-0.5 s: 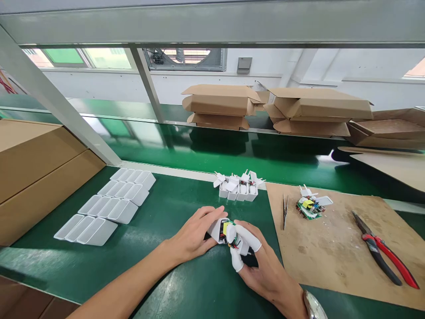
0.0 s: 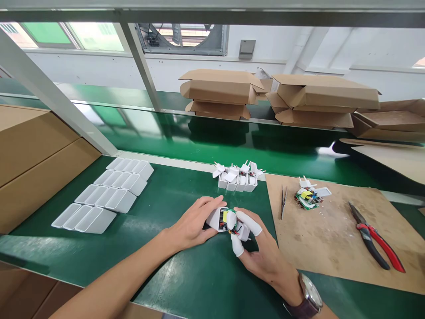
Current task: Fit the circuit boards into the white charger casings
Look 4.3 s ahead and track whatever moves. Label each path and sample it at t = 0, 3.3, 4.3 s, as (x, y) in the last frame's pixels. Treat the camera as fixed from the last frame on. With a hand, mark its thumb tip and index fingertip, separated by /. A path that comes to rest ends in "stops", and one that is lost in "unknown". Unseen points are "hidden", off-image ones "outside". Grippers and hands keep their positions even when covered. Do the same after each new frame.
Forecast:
white charger casing: (216, 219) (241, 212) (222, 228)
circuit board with white plug cap: (229, 222) (216, 207) (227, 203)
left hand: (218, 225)/(222, 196) (212, 219)/(209, 193) (224, 227)/(220, 196)
right hand: (239, 233)/(235, 211) (222, 226)/(220, 218) (231, 214)/(223, 208)

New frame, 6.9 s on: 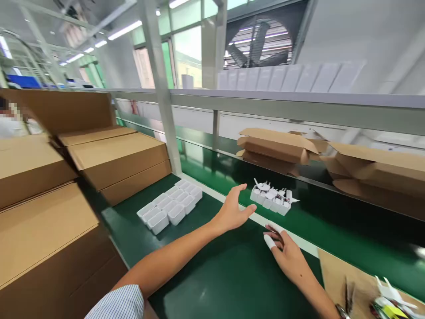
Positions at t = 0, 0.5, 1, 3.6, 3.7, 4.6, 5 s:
row of empty white casings: (153, 217) (152, 219) (163, 210) (198, 210) stops
white charger casing: hidden hidden hidden (218, 208) (218, 208) (221, 209) (210, 213)
left hand: (251, 205)/(245, 186) (162, 220)/(150, 196) (175, 214)/(171, 201) (189, 180)/(185, 176) (188, 180)/(184, 176) (229, 215)/(228, 205) (216, 217)/(213, 210)
right hand: (266, 237)/(264, 224) (257, 254)/(256, 237) (259, 255)/(256, 239) (259, 258)/(253, 240) stops

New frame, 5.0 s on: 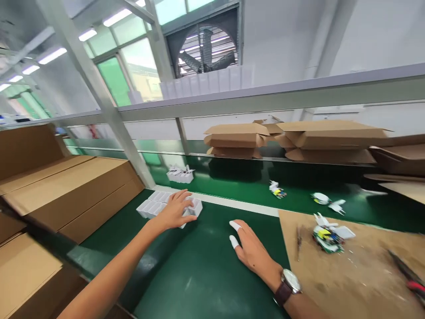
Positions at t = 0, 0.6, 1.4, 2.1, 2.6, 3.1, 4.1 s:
white charger casing: (187, 213) (236, 239) (244, 248) (245, 249) (237, 235) (232, 232) (231, 238)
circuit board with white plug cap: (323, 200) (323, 200) (323, 200) (263, 188) (231, 196) (233, 225) (227, 219)
circuit board with white plug cap: (278, 191) (278, 191) (314, 199) (336, 239) stops
left hand: (193, 215)/(190, 209) (234, 253)/(235, 236) (234, 261)/(244, 247) (237, 263)/(246, 252) (231, 245)/(234, 248) (230, 240)/(234, 231) (230, 245)/(231, 218)
right hand: (235, 236)/(227, 224) (276, 214)/(271, 207) (322, 209)/(321, 201) (278, 199)/(279, 192) (263, 208)/(260, 202) (263, 247)/(260, 223) (258, 259)/(249, 232)

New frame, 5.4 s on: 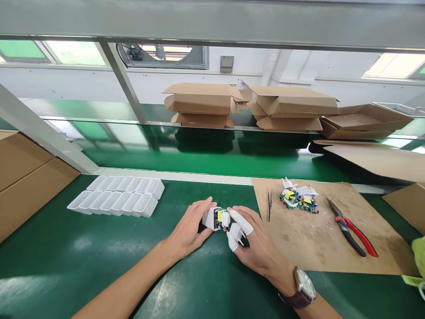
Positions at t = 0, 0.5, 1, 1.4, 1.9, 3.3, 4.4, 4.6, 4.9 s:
circuit board with white plug cap: (222, 219) (222, 220) (224, 220) (224, 219) (225, 219) (210, 210) (211, 216) stops
left hand: (209, 225)/(211, 199) (210, 224)/(212, 199) (211, 225)/(213, 200) (212, 226)/(214, 201) (213, 227)/(215, 202) (216, 224)/(206, 189) (208, 222)/(209, 202) stops
right hand: (237, 230)/(230, 210) (238, 232)/(230, 210) (239, 230)/(231, 209) (238, 231)/(229, 210) (238, 231)/(231, 210) (223, 224)/(211, 214) (224, 229)/(214, 220) (222, 228)/(212, 221) (223, 228)/(215, 218)

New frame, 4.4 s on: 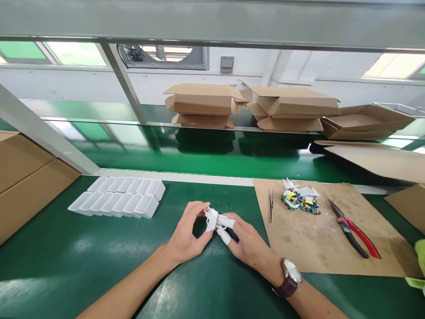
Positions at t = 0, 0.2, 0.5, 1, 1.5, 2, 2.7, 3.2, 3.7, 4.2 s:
white charger casing: (215, 222) (215, 221) (215, 222) (214, 228) (219, 230) (212, 220) (245, 195) stops
circuit board with white plug cap: (212, 217) (211, 215) (212, 215) (217, 211) (221, 216) (226, 207) (247, 186) (250, 183) stops
white charger casing: (157, 189) (157, 189) (157, 189) (157, 189) (157, 189) (157, 189) (157, 189) (169, 195) (182, 201) (206, 210)
left hand: (209, 223)/(211, 203) (208, 222)/(209, 202) (208, 222)/(210, 202) (223, 239)/(210, 200) (225, 239)/(220, 209) (216, 225)/(214, 203) (239, 198)/(233, 174) (189, 198)/(188, 184) (180, 208)/(176, 208) (210, 219)/(206, 219)
right hand: (225, 230)/(215, 221) (224, 229)/(214, 222) (224, 229)/(216, 219) (222, 224)/(217, 215) (225, 222)/(215, 222) (223, 223)/(219, 215) (207, 253)/(206, 247) (208, 253)/(207, 251) (216, 235)/(215, 233) (295, 201)/(288, 194)

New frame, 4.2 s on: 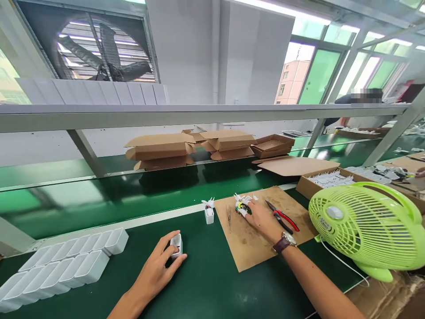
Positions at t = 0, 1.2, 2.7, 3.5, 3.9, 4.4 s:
white charger casing: (176, 245) (174, 247) (172, 249) (170, 246) (170, 248) (168, 257)
circuit board with white plug cap: (242, 207) (246, 208) (191, 264) (191, 259) (192, 262) (193, 255)
left hand: (180, 253)/(177, 255) (180, 254)/(177, 258) (177, 256)/(173, 261) (175, 253)/(173, 257) (176, 259)/(173, 247) (178, 262)/(166, 230)
right hand: (248, 211)/(242, 207) (250, 208)/(244, 195) (253, 220)/(249, 205) (196, 270)/(187, 247) (206, 266)/(187, 251) (206, 256)/(191, 241)

